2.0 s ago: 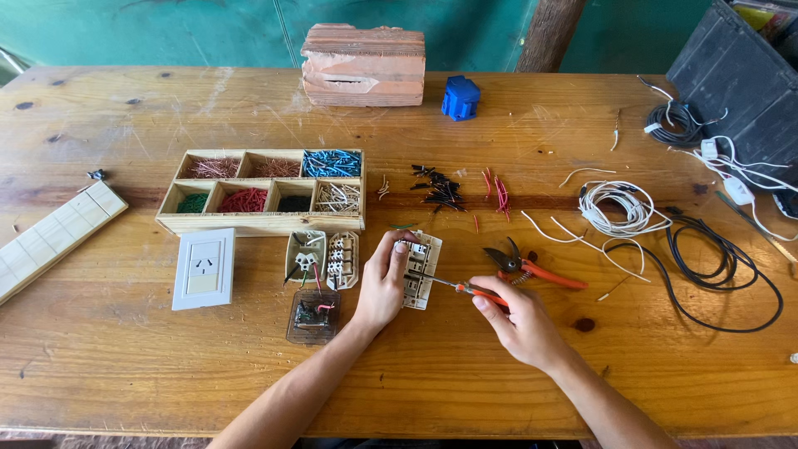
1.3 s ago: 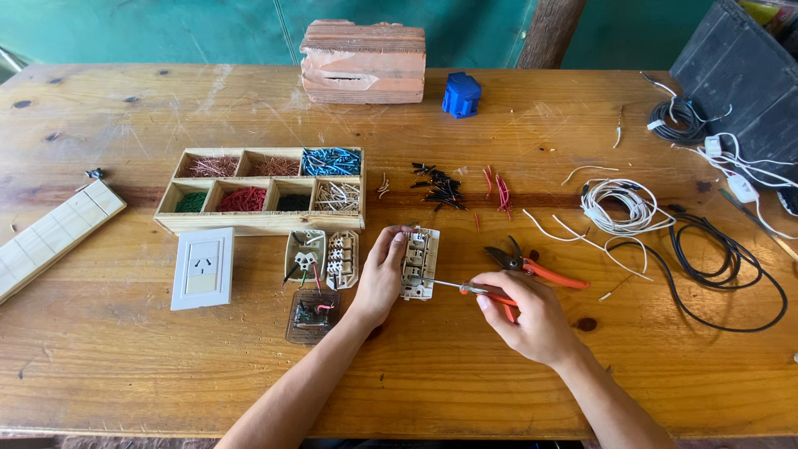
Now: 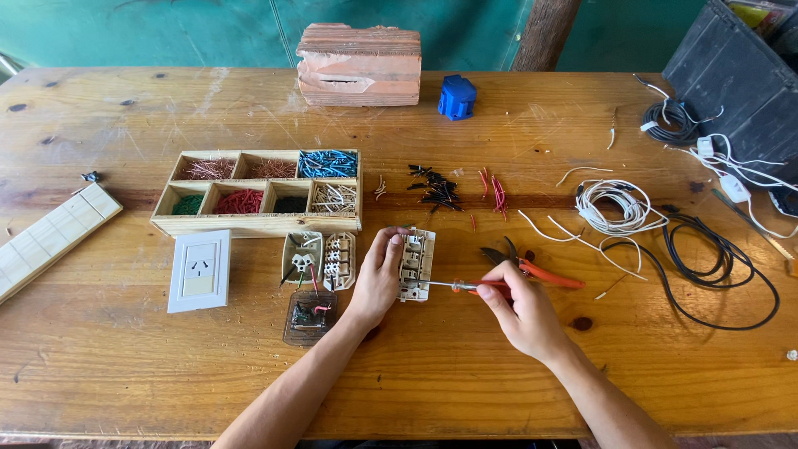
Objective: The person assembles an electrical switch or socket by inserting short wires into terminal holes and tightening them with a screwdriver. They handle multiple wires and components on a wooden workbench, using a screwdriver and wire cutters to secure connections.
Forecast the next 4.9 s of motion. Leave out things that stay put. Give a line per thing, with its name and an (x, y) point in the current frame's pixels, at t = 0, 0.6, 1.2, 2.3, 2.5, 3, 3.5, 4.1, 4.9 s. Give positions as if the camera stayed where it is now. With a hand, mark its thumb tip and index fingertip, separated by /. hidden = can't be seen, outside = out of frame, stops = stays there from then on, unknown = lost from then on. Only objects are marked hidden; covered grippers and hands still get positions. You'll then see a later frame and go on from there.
right hand: (483, 286)/(482, 284) (482, 292)/(483, 279) (477, 294)/(478, 271) (478, 292)/(479, 281) (480, 291)/(480, 292) (476, 292)/(474, 280) (479, 288)/(477, 289) (481, 289)/(482, 268) (476, 288)/(474, 300)

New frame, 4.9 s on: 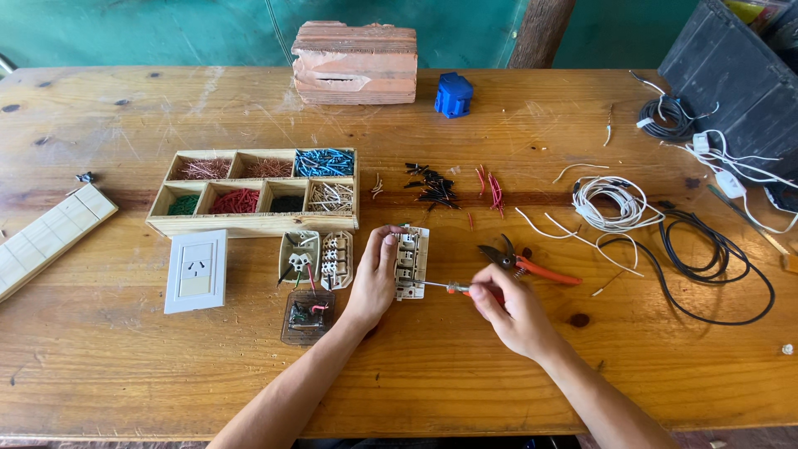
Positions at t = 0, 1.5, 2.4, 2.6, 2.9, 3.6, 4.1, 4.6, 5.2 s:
white socket module with terminals: (410, 263) (412, 261) (412, 262) (414, 263) (417, 267) (439, 271) (435, 287) (442, 273) (434, 292)
red-handled screwdriver: (458, 288) (461, 282) (462, 285) (478, 275) (496, 244) (468, 277) (457, 266) stops
left hand: (387, 238)/(401, 231) (390, 233)/(403, 228) (393, 241)/(402, 232) (390, 239)/(404, 232) (404, 259)/(419, 224) (433, 278)/(423, 241) (425, 263)/(427, 248) (418, 263)/(431, 253) (405, 281)/(413, 250)
right hand: (473, 285)/(471, 298) (477, 289)/(479, 269) (479, 270)/(481, 304) (501, 261)/(497, 284) (513, 251)/(513, 247) (464, 285)/(474, 271) (457, 318)/(452, 254) (444, 318)/(470, 253) (442, 325)/(448, 260)

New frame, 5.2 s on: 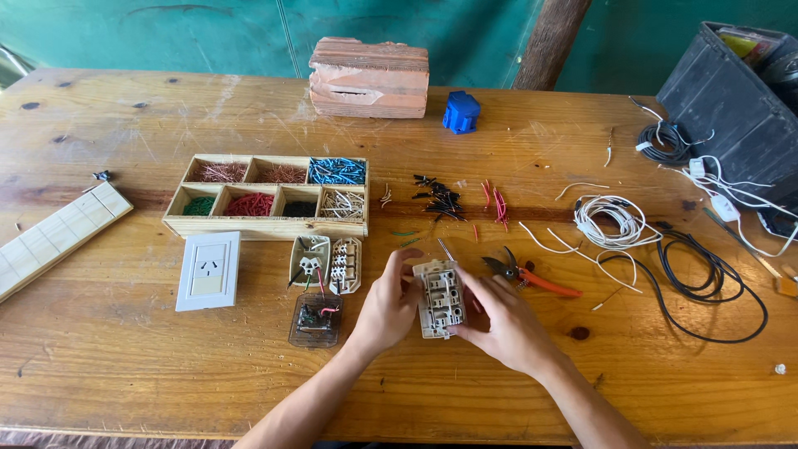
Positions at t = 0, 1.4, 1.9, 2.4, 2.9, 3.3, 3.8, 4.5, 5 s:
short black wire piece: hidden hidden hidden hidden hidden (446, 256) (444, 264) (441, 270) (445, 275)
left hand: (413, 286)/(421, 257) (435, 244)/(424, 240) (425, 249)/(433, 250) (418, 254)/(431, 261) (413, 258)/(429, 261) (435, 262)/(433, 248) (436, 265)/(437, 261) (444, 272)/(442, 264) (439, 270)/(440, 279)
right hand: (448, 330)/(456, 268) (466, 299)/(459, 286) (478, 278)/(470, 269) (473, 229)/(469, 221) (470, 223)/(473, 220) (461, 261)/(451, 262) (456, 275)/(449, 266) (459, 268)/(456, 263) (455, 268)/(453, 272)

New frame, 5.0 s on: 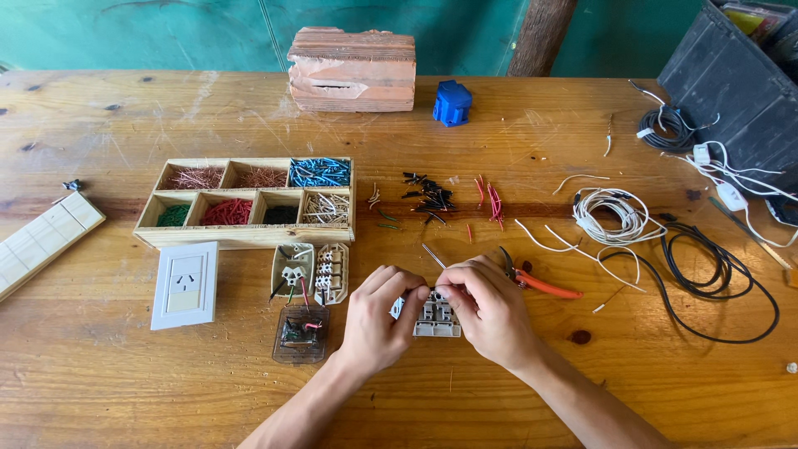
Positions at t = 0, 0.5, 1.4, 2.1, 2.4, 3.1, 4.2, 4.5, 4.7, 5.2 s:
white socket module with terminals: (426, 313) (426, 313) (426, 313) (427, 313) (430, 311) (429, 304) (428, 304) (428, 301) stops
short black wire piece: (431, 289) (429, 291) (426, 288) (449, 271) (453, 274) (452, 281) (449, 290) (449, 287) stops
left hand: (424, 284)/(426, 294) (419, 281)/(411, 318) (431, 296)/(420, 274) (437, 337)/(426, 284) (434, 335)/(429, 288) (432, 328)/(432, 279) (431, 324)/(428, 281) (433, 321)/(426, 279) (433, 318)/(425, 277) (435, 315)/(427, 272)
right hand: (441, 281)/(439, 286) (440, 288)/(439, 290) (435, 299)/(425, 286) (451, 279)/(445, 267) (459, 268)/(458, 260) (451, 288)/(438, 271) (452, 292)/(440, 282) (453, 295)/(446, 288) stops

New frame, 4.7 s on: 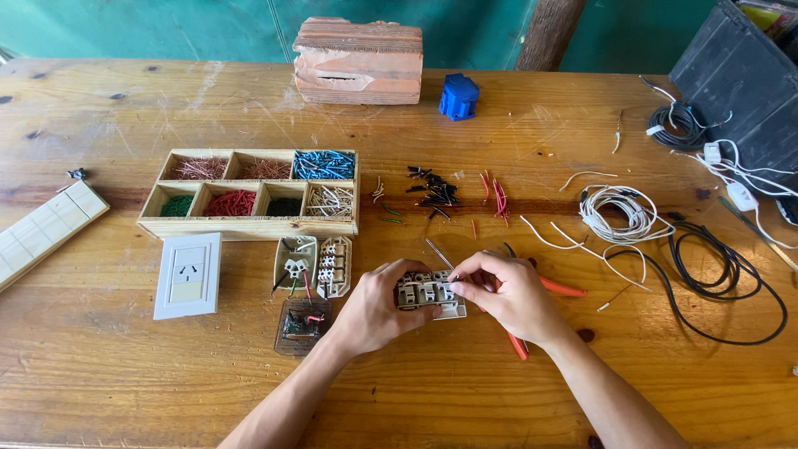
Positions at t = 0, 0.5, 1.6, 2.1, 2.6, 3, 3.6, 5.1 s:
white socket module with terminals: (430, 294) (431, 291) (417, 274) (415, 267) (404, 260) (402, 263) (403, 265) (405, 275)
red-handled screwdriver: (458, 273) (458, 273) (464, 298) (456, 326) (454, 299) (466, 272) (466, 259) (464, 264)
left hand: (436, 314)/(429, 272) (439, 311)/(431, 267) (426, 293)/(418, 252) (423, 279)/(408, 237) (416, 275)/(396, 233) (417, 276)/(397, 237) (415, 272)/(395, 238) (381, 248)/(399, 245)
right hand: (456, 290)/(453, 282) (451, 290)/(449, 281) (464, 309)/(459, 305) (456, 333)/(464, 337) (452, 315)/(469, 302) (474, 288)/(477, 264) (486, 269)/(485, 257) (479, 280)/(487, 257)

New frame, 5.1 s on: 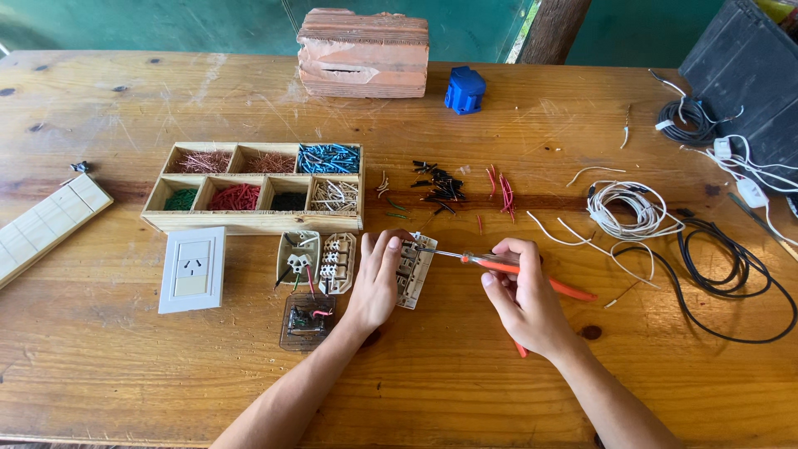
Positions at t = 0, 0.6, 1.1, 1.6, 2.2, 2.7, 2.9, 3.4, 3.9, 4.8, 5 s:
left hand: (388, 242)/(407, 240) (394, 242)/(406, 242) (396, 242)/(407, 245) (393, 242)/(412, 244) (395, 246)/(412, 246) (398, 246)/(414, 247) (397, 247)/(413, 247) (398, 248)/(414, 248) (397, 250)/(412, 249) (399, 255)/(416, 253) (400, 257)/(416, 254)
right hand: (488, 276)/(496, 252) (495, 268)/(496, 266) (491, 264)/(495, 260) (482, 270)/(489, 270) (490, 271)/(490, 257) (487, 268)/(490, 258) (482, 271)/(487, 273) (484, 270)/(487, 264) (480, 278)/(482, 276) (485, 279)/(478, 267) (481, 280)/(475, 276)

